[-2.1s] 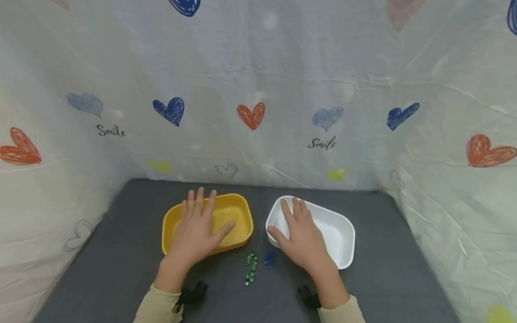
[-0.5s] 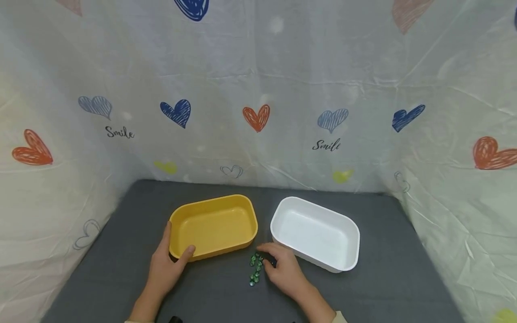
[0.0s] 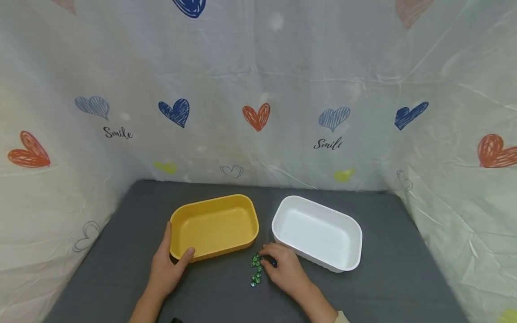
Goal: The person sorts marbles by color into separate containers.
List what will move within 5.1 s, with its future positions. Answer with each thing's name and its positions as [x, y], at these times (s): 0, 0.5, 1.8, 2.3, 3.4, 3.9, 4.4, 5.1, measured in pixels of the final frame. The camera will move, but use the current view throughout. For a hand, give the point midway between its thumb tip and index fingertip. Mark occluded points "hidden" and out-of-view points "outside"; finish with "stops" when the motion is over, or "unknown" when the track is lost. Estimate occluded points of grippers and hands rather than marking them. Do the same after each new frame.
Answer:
green glass marble: [261, 258] [261, 258] [246, 227] [233, 218] [191, 233] stops
right hand: [258, 259] [258, 259] [242, 226] [228, 217] [229, 219] [242, 228] [249, 246] [255, 254]

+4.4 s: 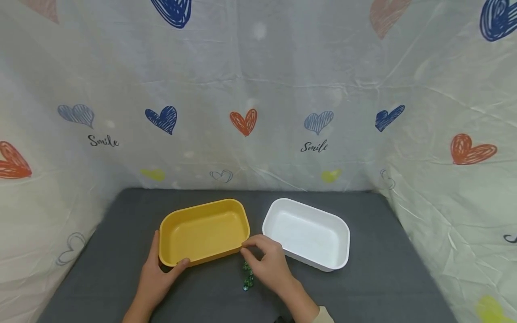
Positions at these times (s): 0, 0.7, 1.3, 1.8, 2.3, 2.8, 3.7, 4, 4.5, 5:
green glass marble: [249, 259] [249, 259] [249, 258] [248, 258] [249, 258] [246, 256] [232, 233] [219, 226] [216, 222] [178, 241]
right hand: [240, 249] [246, 257] [246, 259] [246, 260] [246, 259] [242, 259] [233, 233] [225, 226] [219, 221] [223, 221]

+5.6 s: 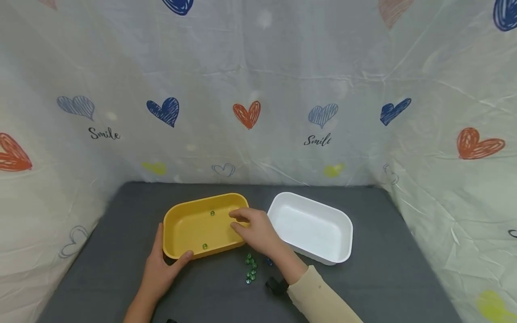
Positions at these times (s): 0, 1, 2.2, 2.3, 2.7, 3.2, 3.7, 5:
green glass marble: [249, 256] [249, 256] [249, 256] [249, 256] [249, 258] [248, 258] [248, 256] [245, 233]
right hand: [228, 220] [247, 248] [246, 257] [246, 258] [244, 259] [243, 259] [244, 257] [237, 236]

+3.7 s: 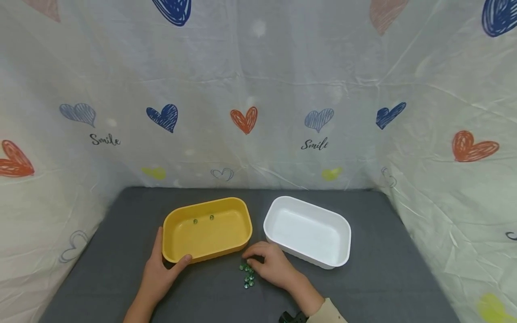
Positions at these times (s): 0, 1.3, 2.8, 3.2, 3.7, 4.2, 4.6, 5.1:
green glass marble: [246, 259] [240, 235] [217, 217] [215, 218] [188, 255] stops
right hand: [242, 261] [235, 239] [214, 220] [212, 220] [212, 223] [222, 228] [227, 237] [232, 255]

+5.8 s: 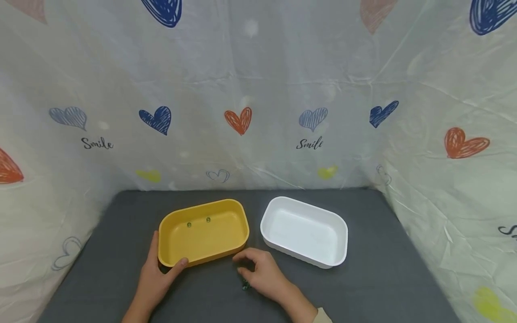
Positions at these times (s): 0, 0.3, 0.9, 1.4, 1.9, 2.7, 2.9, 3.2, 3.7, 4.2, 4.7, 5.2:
green glass marble: [238, 269] [238, 269] [237, 269] [237, 270] [235, 270] [232, 266] [232, 264] [229, 256] [222, 240] [211, 231] [205, 224] [204, 227]
right hand: [233, 266] [232, 270] [233, 271] [233, 270] [233, 270] [232, 267] [232, 265] [230, 259] [224, 243] [216, 232] [209, 227] [210, 230]

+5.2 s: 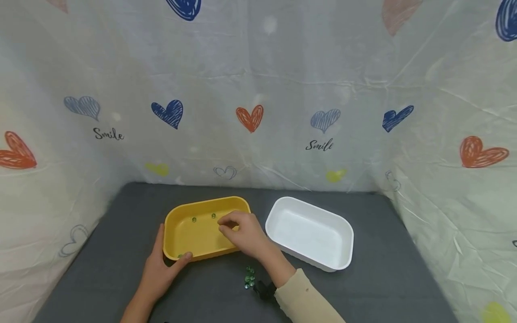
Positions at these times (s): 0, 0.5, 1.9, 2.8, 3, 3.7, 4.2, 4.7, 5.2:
green glass marble: [219, 224] [191, 252] [191, 252] hidden hidden hidden hidden hidden hidden
right hand: [217, 226] [218, 225] [236, 259] [240, 265] [243, 266] [244, 269] [243, 269] [241, 267] [239, 266]

